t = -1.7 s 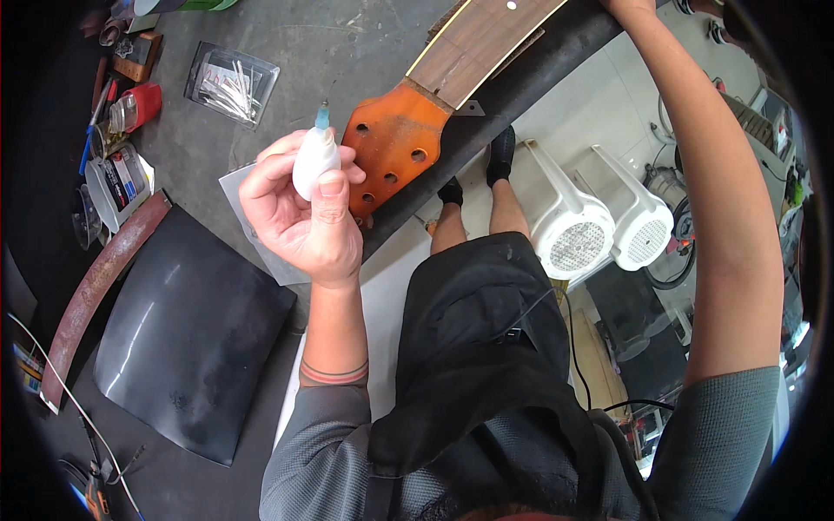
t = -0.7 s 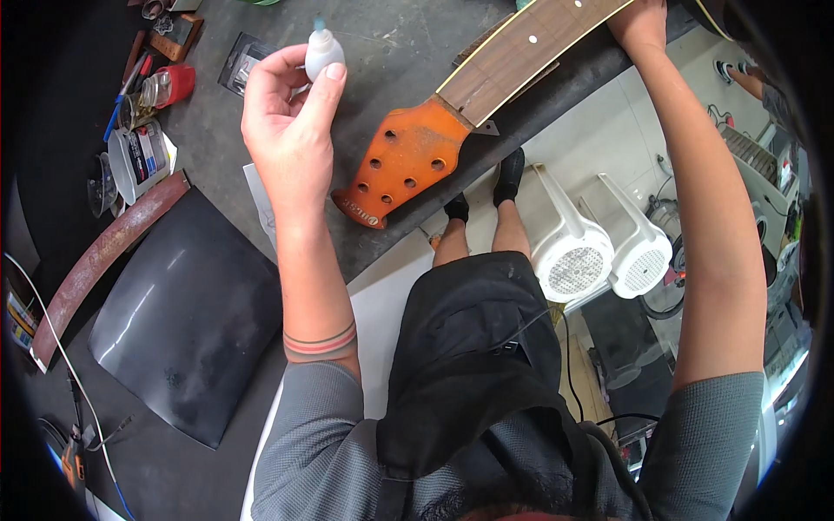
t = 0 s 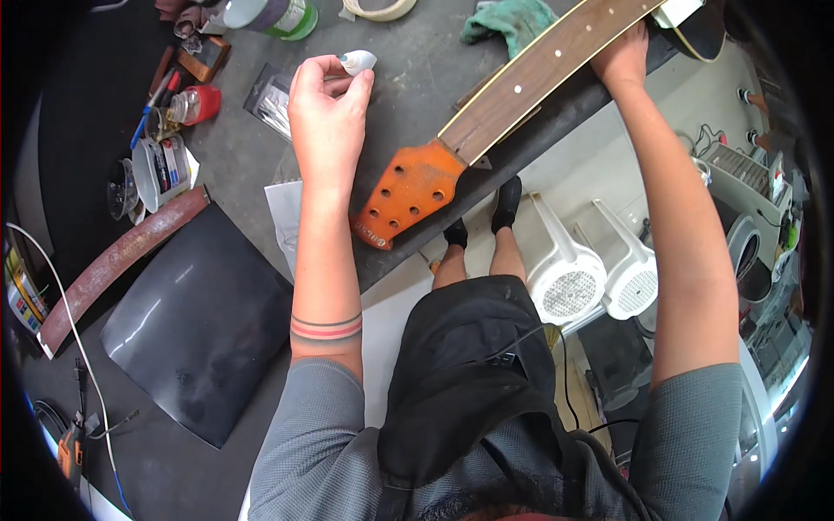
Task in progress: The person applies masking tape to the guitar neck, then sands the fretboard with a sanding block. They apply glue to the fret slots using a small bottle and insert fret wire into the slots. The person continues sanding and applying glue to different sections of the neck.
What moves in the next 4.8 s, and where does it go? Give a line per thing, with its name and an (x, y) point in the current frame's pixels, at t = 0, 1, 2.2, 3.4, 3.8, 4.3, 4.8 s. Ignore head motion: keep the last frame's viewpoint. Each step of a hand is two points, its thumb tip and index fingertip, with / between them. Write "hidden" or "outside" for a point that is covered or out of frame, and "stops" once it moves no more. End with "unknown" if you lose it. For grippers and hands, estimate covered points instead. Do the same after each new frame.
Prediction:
small white glue bottle with blue tip: (357, 61) (326, 23) (326, 23) hidden hidden hidden hidden
left hand: (365, 73)/(345, 67) (432, 259)/(438, 257) (304, 171)/(273, 157) stops
right hand: (591, 20)/outside (574, 26)/outside (609, 11)/outside outside (517, 87)/(522, 81) (481, 136)/(473, 130) (490, 140)/(470, 134)

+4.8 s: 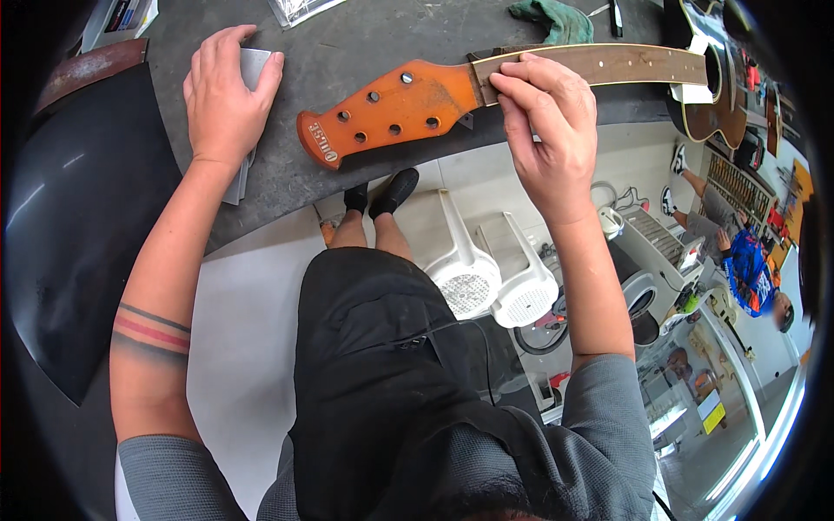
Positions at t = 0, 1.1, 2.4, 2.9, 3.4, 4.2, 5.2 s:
right hand: (506, 98)/(500, 80) (512, 111)/(497, 86) (512, 118)/(493, 84) (516, 119)/(497, 85) (516, 135)/(493, 100) (507, 128)/(487, 85) (597, 57)/(632, 59)

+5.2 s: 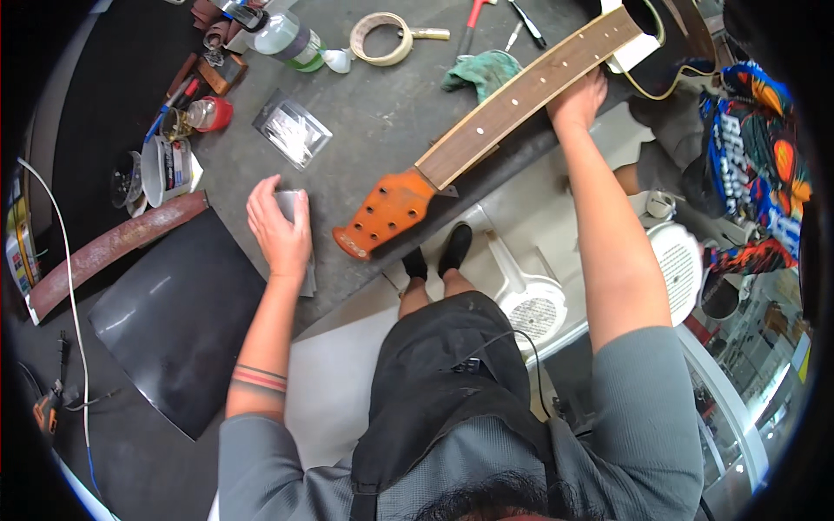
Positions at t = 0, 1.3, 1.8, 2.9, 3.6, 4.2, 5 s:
small white glue bottle with blue tip: (338, 60) (363, 188) (375, 211) (382, 215) stops
left hand: (301, 195)/(277, 178) (377, 194)/(351, 171) (396, 223)/(364, 199) (396, 226)/(372, 205) stops

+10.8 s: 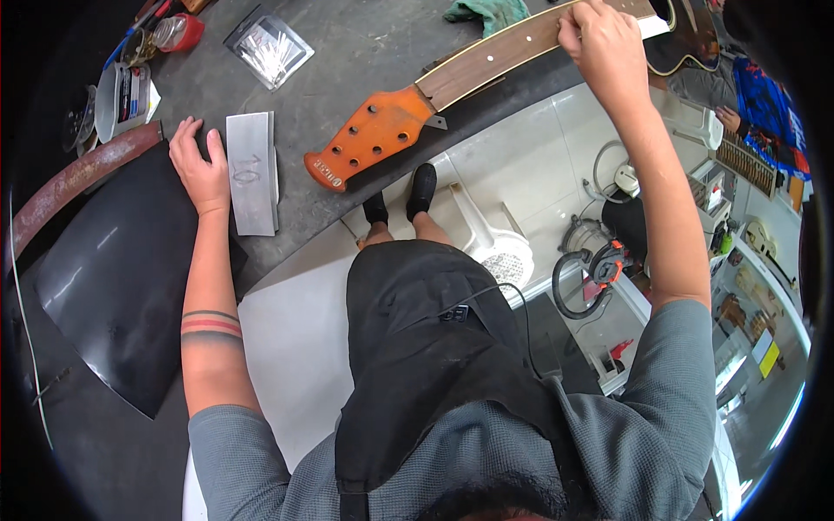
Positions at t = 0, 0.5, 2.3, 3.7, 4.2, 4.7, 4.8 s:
right hand: (565, 27)/(572, 25) (451, 99)/(454, 92) (447, 89)/(449, 80) (443, 94)/(450, 57) (452, 85)/(454, 51) (449, 91)/(456, 44) (451, 87)/(458, 39)

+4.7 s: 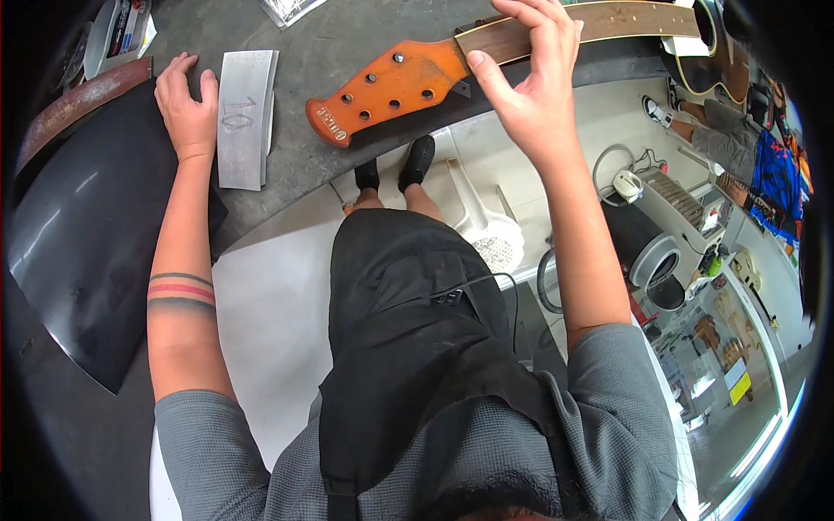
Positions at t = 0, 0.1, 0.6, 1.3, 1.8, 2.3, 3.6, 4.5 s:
acoustic guitar with orange headstock: (584, 22) (584, 22) (584, 22) (584, 22) (584, 22) (584, 22) (494, 34) (575, 30)
right hand: (486, 55)/(505, 7) (489, 51)/(508, 2) (531, 63)/(528, 8) (439, 185)/(422, 159) (491, 102)/(495, 47) (512, 101)/(494, 49) (617, 33)/(627, 13) (603, 17)/(617, 9)

